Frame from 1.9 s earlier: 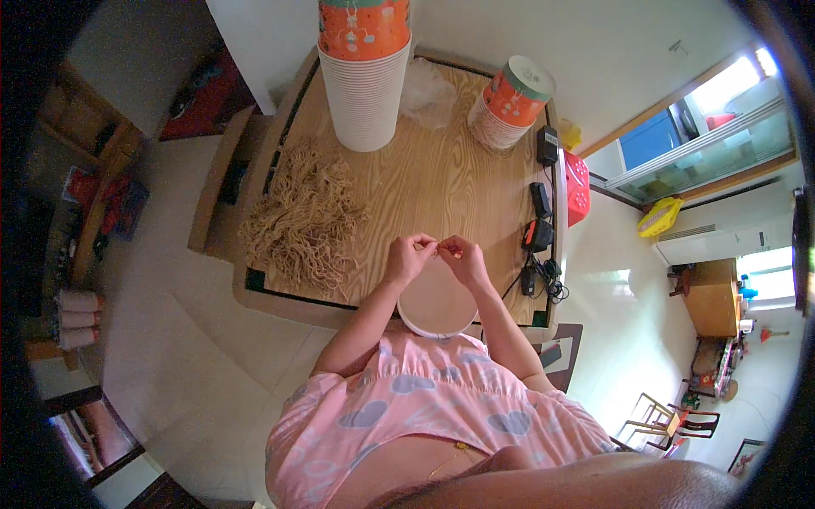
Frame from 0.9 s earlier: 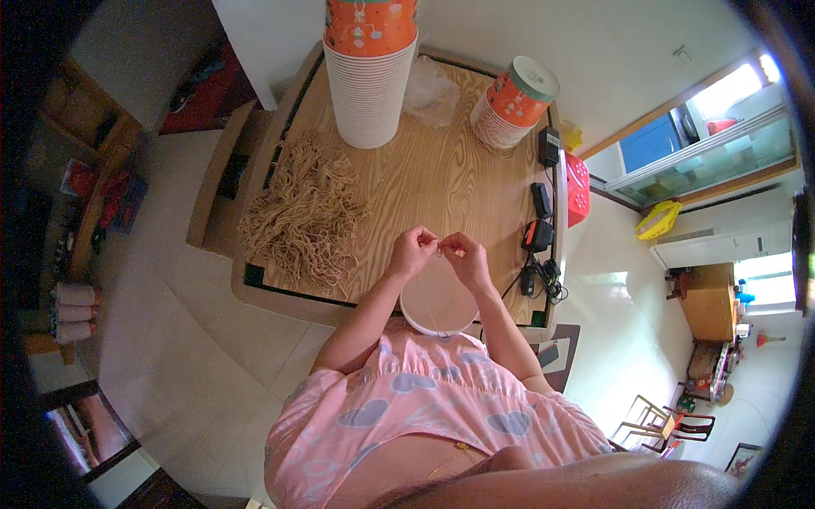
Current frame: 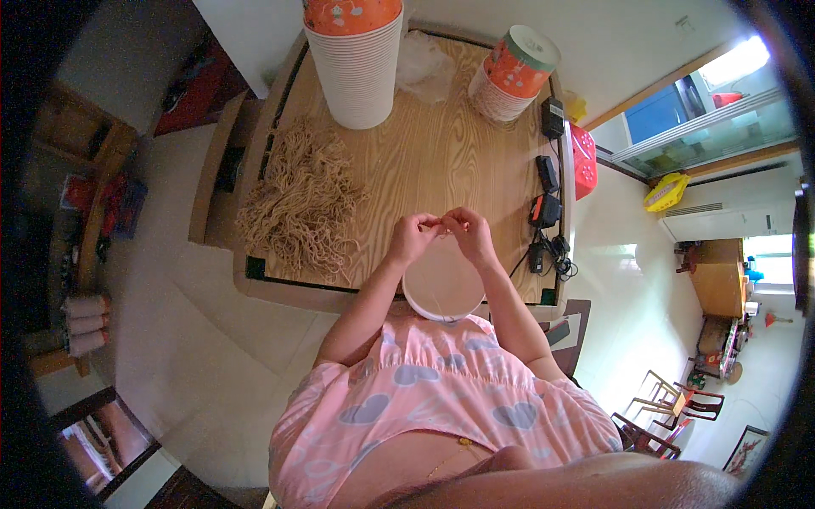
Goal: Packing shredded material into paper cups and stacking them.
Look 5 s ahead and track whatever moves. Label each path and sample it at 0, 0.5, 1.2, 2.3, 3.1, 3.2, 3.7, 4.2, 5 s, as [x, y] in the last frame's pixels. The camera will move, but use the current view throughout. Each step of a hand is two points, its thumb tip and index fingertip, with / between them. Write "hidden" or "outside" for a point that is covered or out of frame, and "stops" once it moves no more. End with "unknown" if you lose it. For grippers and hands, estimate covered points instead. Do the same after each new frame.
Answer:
right hand: [447, 220]/[446, 221] [449, 229]/[453, 228] [450, 225]/[452, 225] [451, 225]/[455, 225] [454, 229]/[455, 226] [454, 229]/[455, 226] [455, 226]/[455, 225] [457, 226]/[459, 228] [454, 235]/[456, 230]

